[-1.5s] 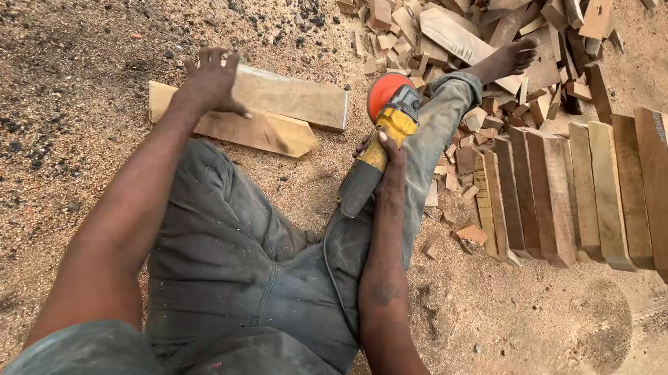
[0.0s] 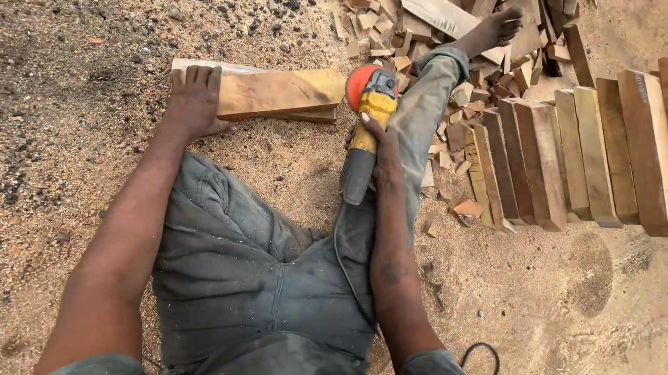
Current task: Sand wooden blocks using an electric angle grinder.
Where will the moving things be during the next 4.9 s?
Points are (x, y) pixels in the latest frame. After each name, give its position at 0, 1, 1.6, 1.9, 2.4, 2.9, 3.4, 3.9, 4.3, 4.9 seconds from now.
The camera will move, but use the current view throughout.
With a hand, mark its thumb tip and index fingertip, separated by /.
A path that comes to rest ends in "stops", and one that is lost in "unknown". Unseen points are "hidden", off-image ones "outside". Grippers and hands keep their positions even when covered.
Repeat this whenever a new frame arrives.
yellow angle grinder with orange disc: (368, 130) (353, 119) (331, 123) (339, 123) (359, 126) (355, 137) (354, 140) (312, 138) (343, 125) (342, 158)
left hand: (236, 130)/(218, 69) (227, 137)/(221, 85) (225, 138)/(218, 83) (222, 140)/(216, 85) (225, 139)/(217, 84) (225, 140)/(215, 85) (225, 139)/(215, 84) (225, 138)/(216, 84) stops
right hand: (367, 118)/(361, 118) (344, 105)/(342, 107) (322, 113)/(320, 112) (331, 114)/(328, 115) (351, 113)/(348, 115) (345, 127)/(342, 128) (345, 130)/(340, 132) (302, 134)/(302, 131) (336, 110)/(332, 114) (336, 144)/(330, 148)

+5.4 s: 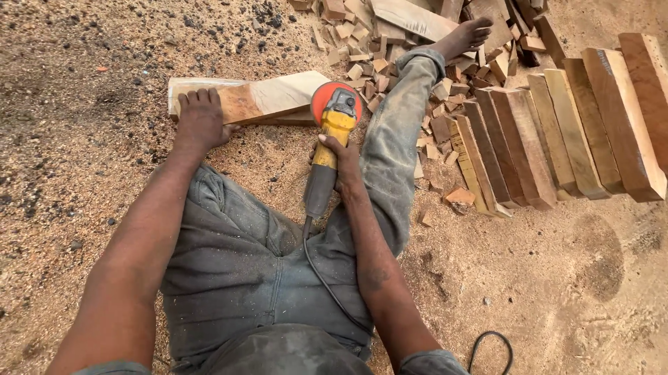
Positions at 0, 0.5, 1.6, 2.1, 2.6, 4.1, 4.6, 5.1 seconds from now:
yellow angle grinder with orange disc: (331, 146) (345, 144) (330, 141) (303, 136) (320, 133) (344, 145) (344, 149) (336, 147)
pale wooden block with pointed end: (256, 100) (267, 111) (254, 99) (247, 96) (253, 98) (248, 98) (250, 106) (260, 100)
left hand: (235, 133)/(210, 94) (275, 136)/(261, 113) (234, 135)/(208, 73) (227, 132)/(205, 79) (227, 133)/(205, 79) (215, 116)/(187, 98) (228, 135)/(175, 123) (220, 119)/(207, 95)
right hand: (323, 139)/(322, 136) (337, 141)/(334, 139) (322, 132)/(321, 132) (291, 129)/(290, 133) (311, 121)/(309, 125) (337, 138)/(333, 139) (339, 142)/(334, 140) (329, 140)/(323, 137)

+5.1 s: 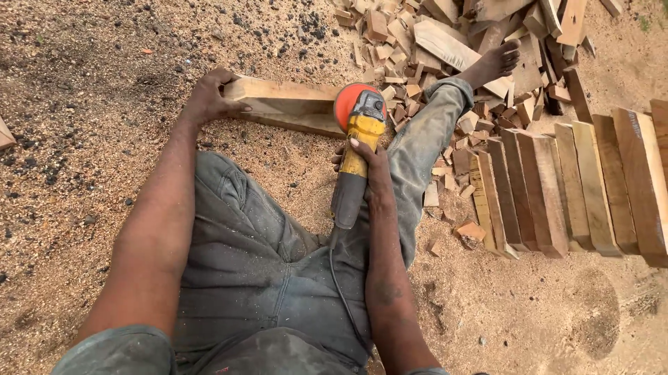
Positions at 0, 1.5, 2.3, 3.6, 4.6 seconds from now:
yellow angle grinder with orange disc: (359, 151) (368, 132) (387, 142) (382, 138) (307, 126)
pale wooden block with pointed end: (290, 97) (291, 100) (282, 98) (307, 100) (304, 99)
left hand: (249, 108)/(240, 84) (251, 114)/(242, 82) (231, 127)/(217, 99) (266, 113)/(276, 85) (252, 119)/(244, 85)
right hand: (355, 143)/(348, 140) (364, 116)/(358, 122) (385, 129)/(378, 132) (380, 132)/(373, 128) (294, 118)/(295, 118)

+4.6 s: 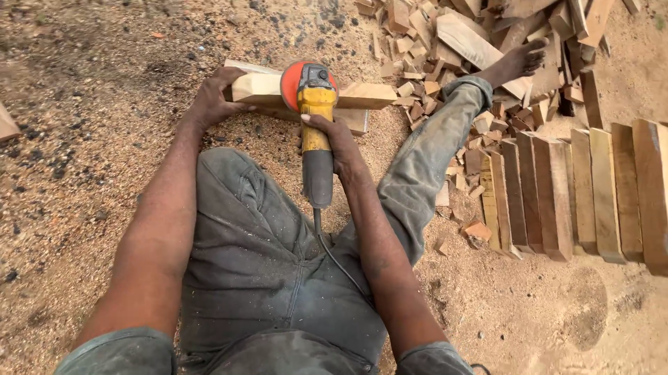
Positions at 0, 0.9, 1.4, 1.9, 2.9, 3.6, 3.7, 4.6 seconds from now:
yellow angle grinder with orange disc: (316, 125) (401, 135) (392, 130) (320, 123) (355, 119) (323, 124) (332, 125) (313, 113)
pale wooden block with pointed end: (311, 93) (309, 91) (268, 82) (274, 94) (276, 94) (274, 88) (274, 89) (270, 86)
left hand: (257, 112)/(248, 76) (261, 122)/(242, 86) (193, 76)/(196, 95) (202, 59)/(167, 60) (206, 57)/(196, 80) (203, 54)/(196, 76) (203, 55)/(195, 78) (198, 53)/(189, 75)
right hand: (304, 118)/(304, 115) (402, 119)/(395, 120) (390, 121)/(383, 117) (309, 120)/(310, 113) (350, 106)/(345, 109) (313, 119)/(310, 121) (321, 120)/(319, 121) (303, 108)/(300, 110)

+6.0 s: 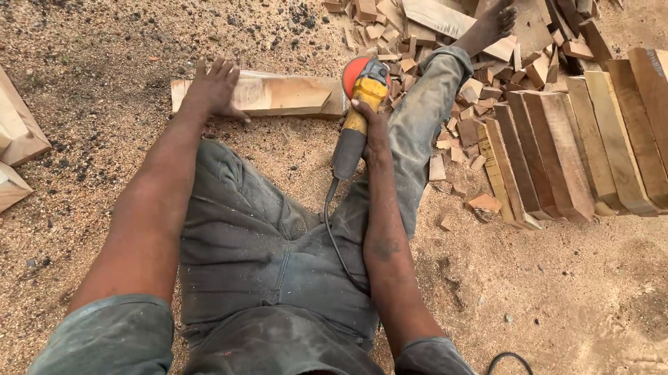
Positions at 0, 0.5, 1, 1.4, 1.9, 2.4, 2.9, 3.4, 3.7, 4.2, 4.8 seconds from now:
yellow angle grinder with orange disc: (360, 112) (301, 113) (303, 103) (280, 111) (311, 111) (317, 112) (298, 123) (293, 128) (318, 123) (304, 113) (325, 138)
pale wooden block with pointed end: (263, 94) (245, 102) (244, 99) (245, 102) (242, 103) (242, 101) (243, 103) (241, 103) (242, 104) (241, 104) (245, 99)
left hand: (246, 124)/(242, 66) (230, 139)/(208, 78) (212, 115)/(207, 82) (212, 118)/(212, 88) (211, 121)/(208, 87) (211, 124)/(206, 85) (213, 128)/(207, 86) stops
right hand: (356, 102)/(352, 102) (289, 106)/(292, 107) (292, 91)/(293, 96) (270, 103)/(272, 106) (302, 99)/(305, 102) (304, 104)/(305, 112) (285, 118)/(288, 120) (279, 124)/(283, 125) (307, 114)/(311, 119) (291, 101)/(293, 106) (315, 125)/(317, 129)

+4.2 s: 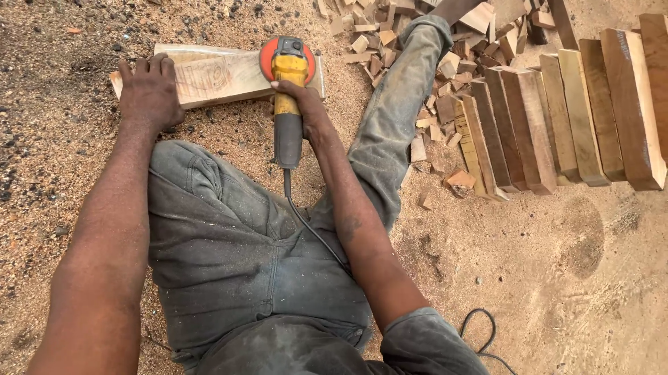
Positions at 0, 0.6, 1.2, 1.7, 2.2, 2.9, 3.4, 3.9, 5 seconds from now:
yellow angle grinder with orange disc: (289, 96) (315, 125) (326, 131) (344, 133) (325, 131) (333, 118) (359, 87) (349, 152) (259, 117)
pale wooden block with pointed end: (207, 81) (210, 74) (193, 55) outside hidden hidden hidden hidden hidden
brown wooden block with blue markings: (634, 109) (634, 109) (634, 109) hidden hidden (659, 127) outside hidden (258, 71)
left hand: (176, 112)/(164, 61) (177, 109)/(164, 60) (172, 112)/(150, 98) outside (490, 80)/(480, 82) (633, 165)/(653, 164) outside unknown
right hand: (275, 84)/(274, 87) (304, 112)/(304, 114) (315, 129)/(312, 124) (336, 133)/(335, 123) (323, 129)/(321, 115) (382, 157)/(381, 142) (347, 139)/(349, 118) (340, 148)/(336, 141) (244, 112)/(245, 111)

